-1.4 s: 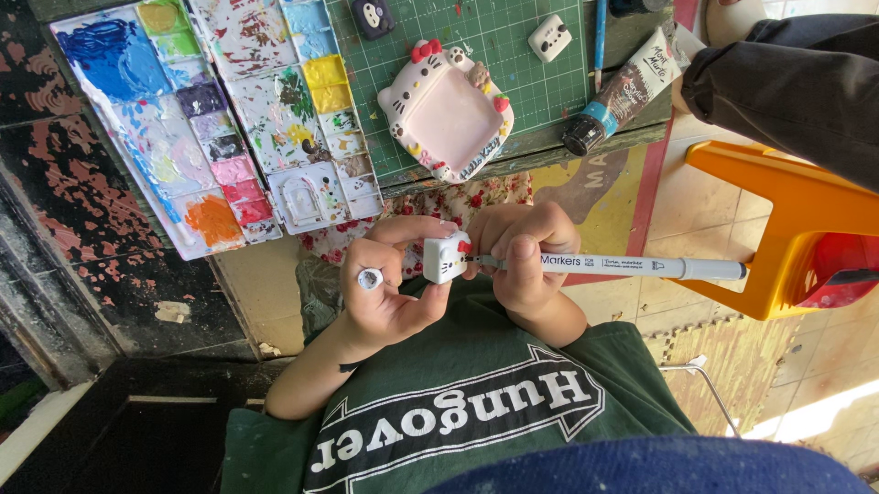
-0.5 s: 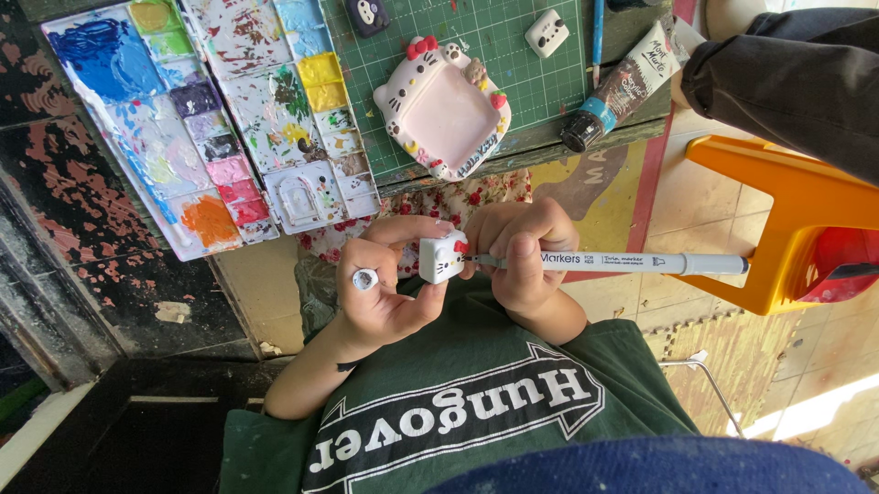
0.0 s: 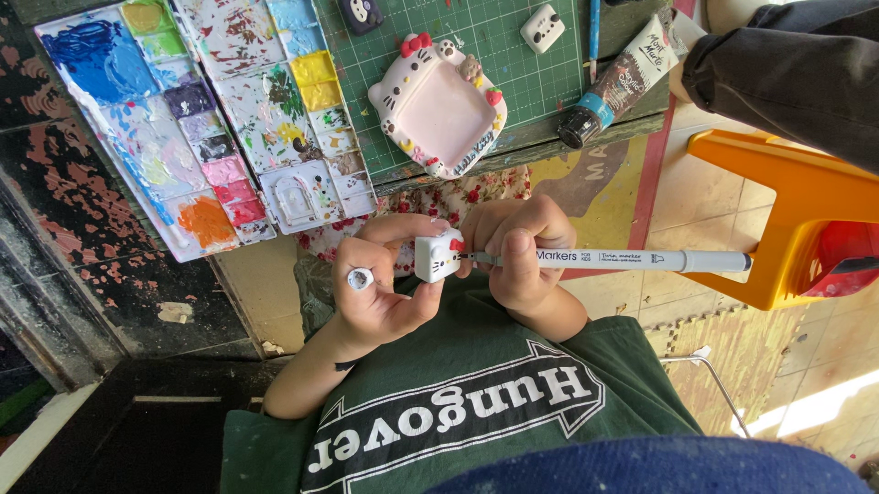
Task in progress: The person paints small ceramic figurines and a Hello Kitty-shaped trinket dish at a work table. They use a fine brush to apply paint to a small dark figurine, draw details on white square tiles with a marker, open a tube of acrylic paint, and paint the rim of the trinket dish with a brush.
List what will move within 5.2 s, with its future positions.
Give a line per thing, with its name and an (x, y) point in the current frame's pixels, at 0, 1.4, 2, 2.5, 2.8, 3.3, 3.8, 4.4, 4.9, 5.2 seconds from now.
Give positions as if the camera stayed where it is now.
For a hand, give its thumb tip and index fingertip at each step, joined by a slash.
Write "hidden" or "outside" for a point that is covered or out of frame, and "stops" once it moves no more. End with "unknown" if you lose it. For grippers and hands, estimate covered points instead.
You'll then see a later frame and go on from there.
white square Hello Kitty tile with red bow: (438, 255) (419, 204) (413, 200) (419, 121) outside outside stops
white marker pen: (611, 259) (564, 234) (572, 239) (601, 253) (643, 248) (654, 216) (607, 187) (577, 190) (560, 236) (545, 238)
small white marker cap: (358, 279) (338, 246) (342, 246) (376, 130) outside outside (321, 184) (344, 186) (429, 221) (432, 233)
left hand: (441, 274)/(392, 262) (422, 223)/(366, 232) (417, 214)/(364, 226) (429, 145)/(394, 127) outside (407, 3)/outside (350, 163)/(333, 172) (376, 170)/(354, 172) (422, 229)/(425, 204) (429, 238)/(430, 215)
right hand: (521, 236)/(507, 245) (508, 173)/(524, 161) (518, 173)/(505, 166) (572, 169)/(558, 165) (620, 164)/(606, 158) (626, 135)/(618, 128) (597, 122)/(570, 94) (541, 145)/(533, 154) (504, 213)/(498, 220) (477, 220)/(482, 228)

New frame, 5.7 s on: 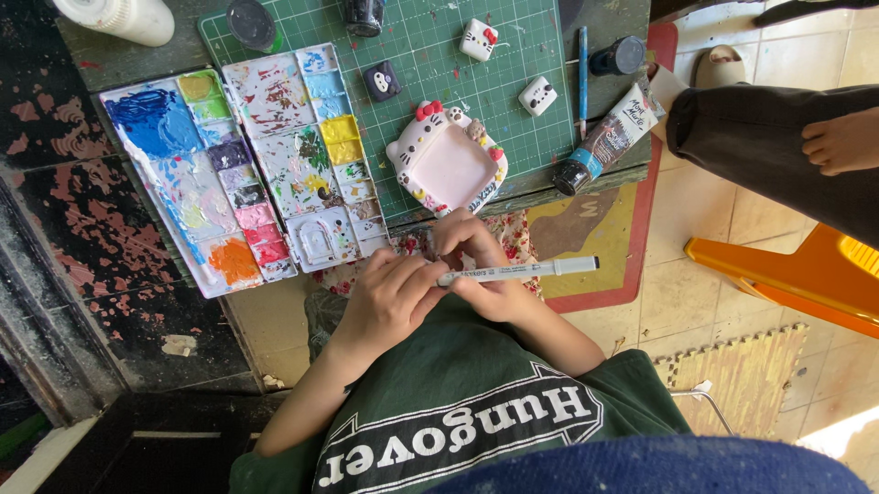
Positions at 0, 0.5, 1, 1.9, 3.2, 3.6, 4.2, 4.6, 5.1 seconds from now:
white marker pen: (522, 270) (465, 273) (454, 278) outside outside stops
small white marker cap: (445, 280) (405, 290) (384, 290) hidden hidden hidden hidden hidden hidden
left hand: (446, 288)/(440, 266) (433, 288)/(427, 279) (432, 274)/(422, 276) outside (209, 175)/(199, 177) (191, 183)/(170, 181) (215, 184)/(198, 182) (244, 184)/(231, 187) (334, 218)/(334, 216)
right hand: (465, 281)/(459, 254) (508, 225)/(495, 252) (512, 237)/(495, 261) (559, 196)/(549, 195) outside outside outside outside (362, 247)/(317, 197)

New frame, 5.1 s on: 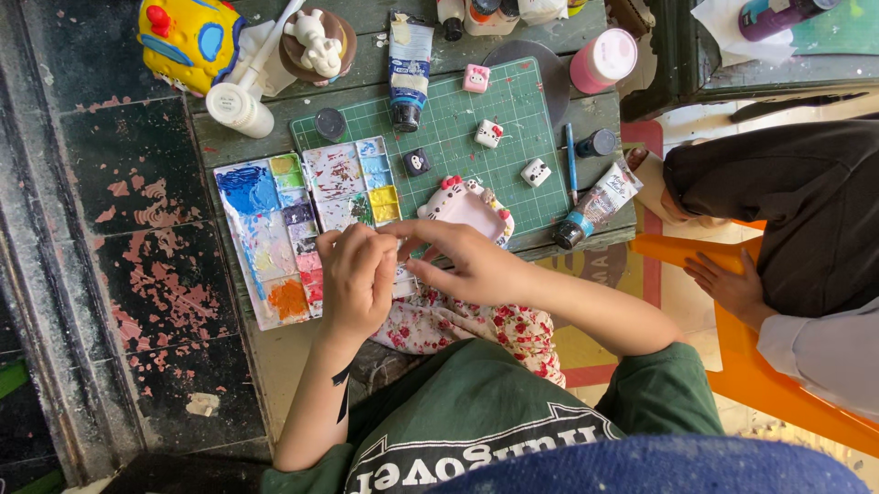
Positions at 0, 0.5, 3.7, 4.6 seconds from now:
left hand: (392, 249)/(393, 247) (381, 363)/(376, 357) (307, 228)/(297, 226) (291, 259)/(281, 261)
right hand: (413, 269)/(384, 230) (408, 345)/(380, 327) unknown

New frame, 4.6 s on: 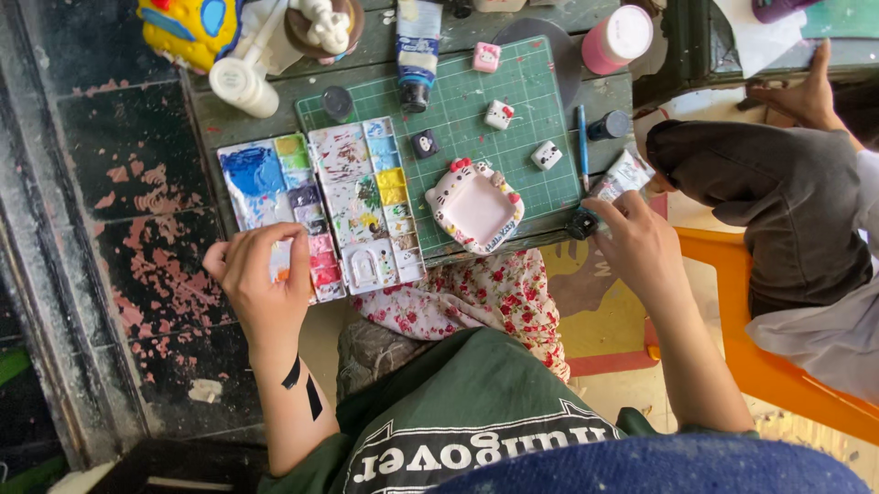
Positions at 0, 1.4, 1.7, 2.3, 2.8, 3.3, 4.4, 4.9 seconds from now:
Mont Marte acrylic paint tube: (618, 181) (551, 265) (507, 242) (480, 238) (480, 231) (430, 249) (410, 255) (412, 250)
black paint tube cap: (582, 222) (506, 314) (459, 281) (428, 279) (391, 292) (359, 288) (344, 287) (346, 286)
left hand: (302, 235)/(292, 236) (518, 329)/(512, 343) (472, 305)/(468, 293) (423, 297)/(426, 282) (395, 314)/(375, 281) (366, 300)/(334, 279) (354, 291)/(316, 287) (355, 291)/(314, 286)
right hand: (595, 240)/(586, 204) (551, 275)/(547, 258) (515, 234)/(499, 210) (506, 218)/(481, 221) (470, 214)/(467, 223) (407, 242)/(414, 249) (391, 246)/(399, 255) (396, 239)/(401, 246)

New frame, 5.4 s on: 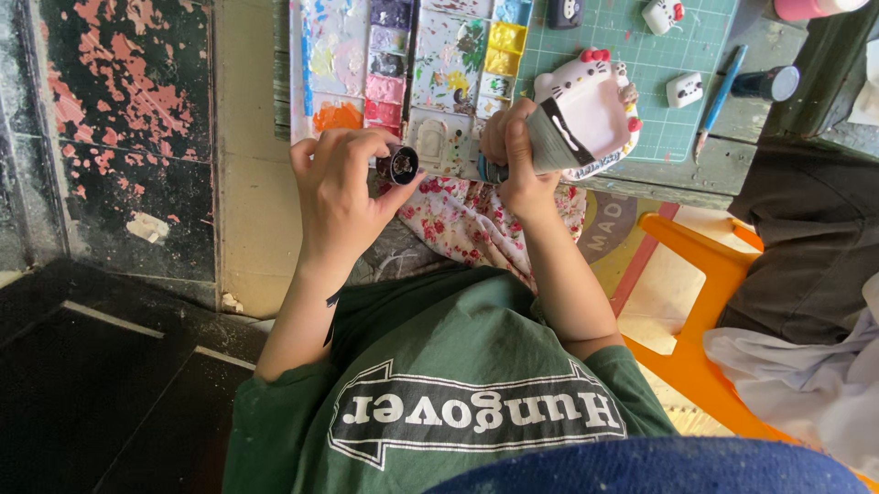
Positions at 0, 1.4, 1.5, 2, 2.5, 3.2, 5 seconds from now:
Mont Marte acrylic paint tube: (545, 140) (653, 153) (667, 161) (790, 198) (770, 163) (803, 144) (803, 144)
black paint tube cap: (398, 165) (446, 172) (473, 182) (525, 195) (559, 198) (570, 202) (400, 120)
left hand: (418, 171)/(385, 144) (461, 192)/(444, 143) (482, 202)/(471, 152) (525, 223)/(520, 168) (556, 227)/(558, 179) (556, 221)/(563, 186) (418, 144)/(379, 90)
right hand: (511, 123)/(508, 141) (662, 140)/(631, 118) (683, 153)/(647, 131) (739, 199)/(804, 192) (731, 169)/(785, 156) (583, 228)/(601, 210) outside

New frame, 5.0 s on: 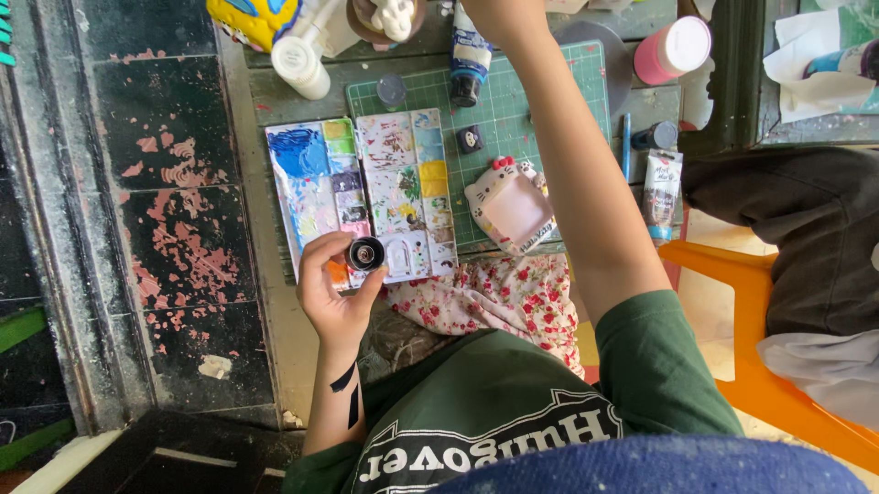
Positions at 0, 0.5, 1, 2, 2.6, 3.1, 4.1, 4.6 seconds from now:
Mont Marte acrylic paint tube: (661, 195) (661, 195) (661, 195) (681, 242) (743, 261) (681, 281) (674, 271) (695, 261)
black paint tube cap: (364, 254) (371, 237) (392, 246) (544, 267) (569, 270) (595, 288) (626, 278) (641, 269)
left hand: (383, 264)/(344, 241) (388, 250)/(353, 222) (405, 261)/(374, 234) (544, 290)/(544, 249) (573, 289)/(573, 250) (597, 308)/(596, 270) (634, 294)/(632, 264) (649, 285)/(651, 253)

